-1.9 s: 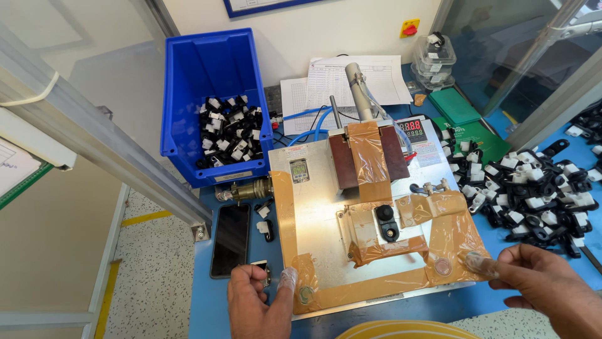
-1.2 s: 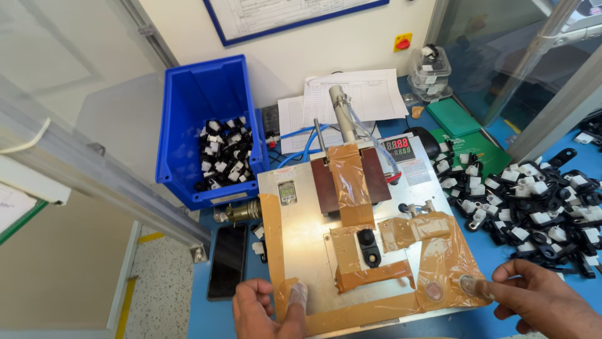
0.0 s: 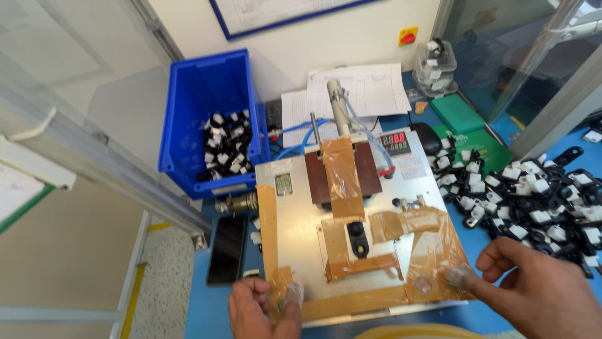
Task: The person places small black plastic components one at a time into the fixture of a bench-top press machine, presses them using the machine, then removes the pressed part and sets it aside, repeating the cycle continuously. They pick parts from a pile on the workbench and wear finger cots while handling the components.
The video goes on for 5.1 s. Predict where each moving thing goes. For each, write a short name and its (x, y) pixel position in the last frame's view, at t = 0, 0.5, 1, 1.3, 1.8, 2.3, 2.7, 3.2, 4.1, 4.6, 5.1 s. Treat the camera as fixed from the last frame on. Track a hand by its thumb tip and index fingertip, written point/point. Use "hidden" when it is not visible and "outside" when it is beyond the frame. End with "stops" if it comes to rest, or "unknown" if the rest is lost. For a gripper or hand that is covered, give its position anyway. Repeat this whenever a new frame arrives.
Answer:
black and white plastic switch component: (357, 239) (357, 239) (357, 239) (355, 240) (462, 337) outside outside (434, 308) (355, 242) (353, 244) (358, 243)
left hand: (295, 293)/(264, 286) (283, 298)/(252, 290) (265, 297)/(234, 291) (262, 298)/(231, 290) (284, 304)/(253, 290) (283, 305)/(251, 294) (281, 312)/(252, 298) (283, 312)/(255, 296) (291, 308)/(263, 301) (278, 304)/(251, 294) (279, 307)/(250, 292)
right hand: (459, 285)/(493, 275) (429, 286)/(482, 251) (346, 243)/(351, 225) (343, 240)/(347, 226) (453, 323)/(442, 280) outside/(438, 281) outside/(438, 281) (439, 311)/(441, 273) (345, 232)/(350, 227) (341, 233)/(347, 226) (393, 248)/(402, 237)

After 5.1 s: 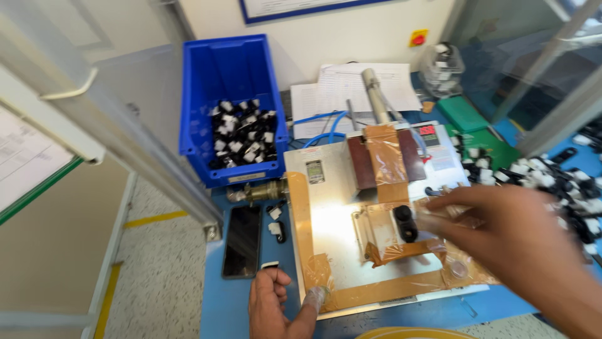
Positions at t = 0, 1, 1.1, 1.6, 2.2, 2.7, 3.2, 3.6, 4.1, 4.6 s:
black and white plastic switch component: hidden hidden hidden hidden hidden hidden hidden (485, 207) (502, 228) (520, 267)
left hand: (316, 293)/(286, 279) (368, 275)/(336, 252) (368, 274)/(337, 250) (376, 278)/(345, 259) (409, 219)/(366, 196) (407, 219)/(366, 184) (409, 218)/(369, 182) (408, 220)/(370, 183) (403, 216)/(358, 185) (403, 239)/(362, 210)
right hand: (443, 230)/(448, 220) (481, 268)/(510, 276) (479, 267)/(507, 274) (480, 270)/(514, 277) (501, 257)/(528, 274) (499, 271)/(524, 283) (496, 235)/(511, 231) (482, 212)/(487, 198) (519, 225)/(504, 221) (518, 270)/(505, 256)

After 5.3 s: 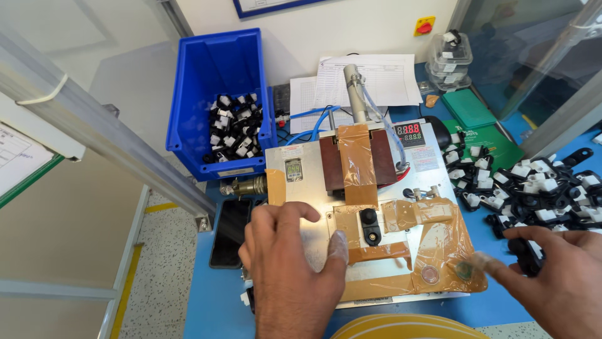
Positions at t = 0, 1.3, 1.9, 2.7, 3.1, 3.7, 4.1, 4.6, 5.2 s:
black and white plastic switch component: (370, 227) (246, 256) hidden hidden hidden hidden hidden hidden hidden
black and white plastic switch component: (526, 254) (373, 230) (369, 228) stops
left hand: (338, 240)/(311, 215) (231, 254)/(214, 236) (186, 78)/(166, 68) (303, 244)/(299, 220) (346, 259)/(345, 226) (370, 251)/(365, 229) (362, 253)/(353, 231) (285, 295)/(260, 285) (292, 295)/(264, 287)
right hand: (481, 264)/(509, 242) (366, 224)/(376, 216) (442, 273)/(461, 264) (481, 272)/(494, 285) (474, 274)/(487, 280) (463, 271)/(484, 279) (475, 278)/(487, 282) (456, 276)/(490, 268) (446, 253)/(493, 222)

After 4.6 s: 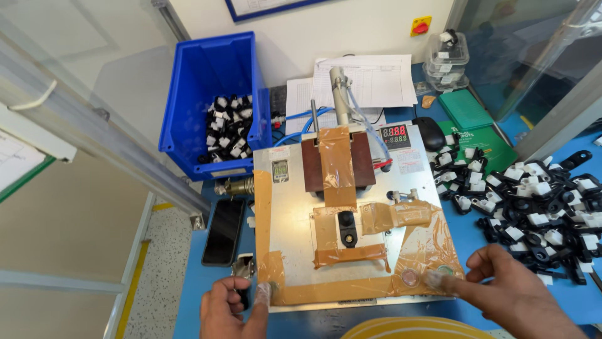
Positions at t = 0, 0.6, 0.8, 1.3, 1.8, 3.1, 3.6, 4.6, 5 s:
black and white plastic switch component: (347, 229) (347, 229) (347, 229) (344, 231) (427, 331) (347, 235) stops
left hand: (269, 294)/(245, 284) (276, 295)/(249, 286) (277, 300)/(252, 286) (279, 290)/(249, 274) (279, 292)/(250, 274) (279, 293)/(250, 273) (277, 294)/(251, 273) (264, 283)/(239, 257) (267, 284)/(240, 260)
right hand: (442, 280)/(479, 273) (425, 257)/(474, 226) (372, 238)/(381, 219) (337, 221)/(342, 211) (426, 325)/(417, 272) (340, 227)/(351, 216) (344, 223)/(350, 217) (333, 222)/(340, 218) (464, 280)/(486, 276)

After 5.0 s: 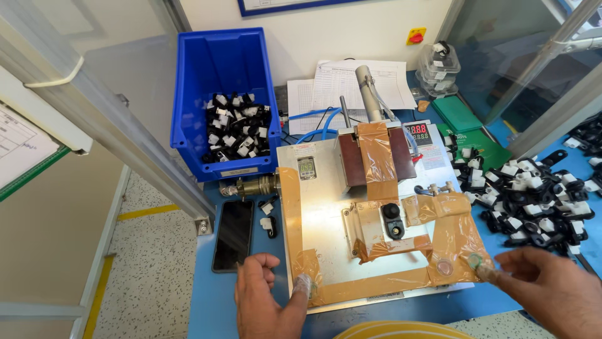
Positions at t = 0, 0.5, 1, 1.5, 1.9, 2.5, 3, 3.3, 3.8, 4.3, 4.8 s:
black and white plastic switch component: hidden hidden hidden hidden hidden hidden hidden (469, 198) (476, 212) (496, 256) (500, 262)
left hand: (305, 282)/(274, 259) (318, 268)/(286, 245) (328, 273)/(296, 251) (340, 272)/(307, 250) (385, 224)/(344, 190) (391, 219)/(347, 176) (392, 218)/(348, 176) (394, 217)/(352, 176) (396, 215)/(356, 170) (398, 217)/(378, 178) (401, 221)/(396, 201)
right hand: (484, 265)/(499, 261) (488, 266)/(492, 268) (473, 266)/(486, 266) (464, 265)/(481, 262) (487, 259)/(493, 265) (495, 261)/(504, 270) (482, 223)/(493, 217) (466, 209)/(476, 195) (483, 215)/(476, 208) (497, 243)/(496, 246) (476, 269)/(486, 263)

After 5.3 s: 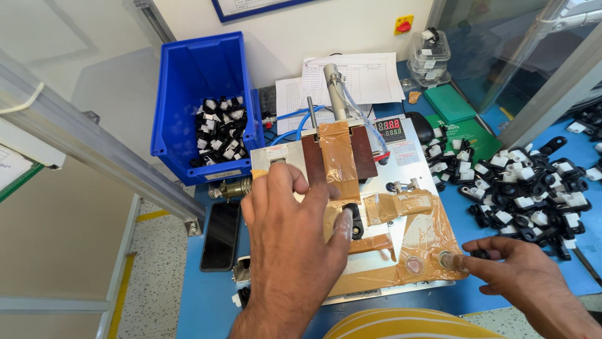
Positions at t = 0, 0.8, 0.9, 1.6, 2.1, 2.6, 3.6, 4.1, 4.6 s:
black and white plastic switch component: (354, 221) (354, 221) (354, 221) (354, 221) (354, 221) (354, 222) (408, 258) (145, 77) hidden
black and white plastic switch component: (481, 256) (468, 275) (464, 269) (460, 328) (309, 251) (248, 277) (248, 275) (259, 271) (316, 268)
left hand: (349, 221)/(332, 195) (349, 220)/(343, 212) (354, 203)/(350, 195) (339, 215)/(332, 194) (289, 210)/(330, 235) (271, 256)/(276, 270) (269, 256)/(274, 265) (273, 262)/(278, 256) (300, 245)/(337, 236)
right hand: (451, 261)/(474, 256) (466, 273)/(472, 256) (459, 267)/(466, 243) (437, 326)/(423, 263) (373, 256)/(374, 221) (352, 219)/(359, 207) (420, 249)/(418, 238) (257, 174)/(276, 127) (339, 263)/(335, 236)

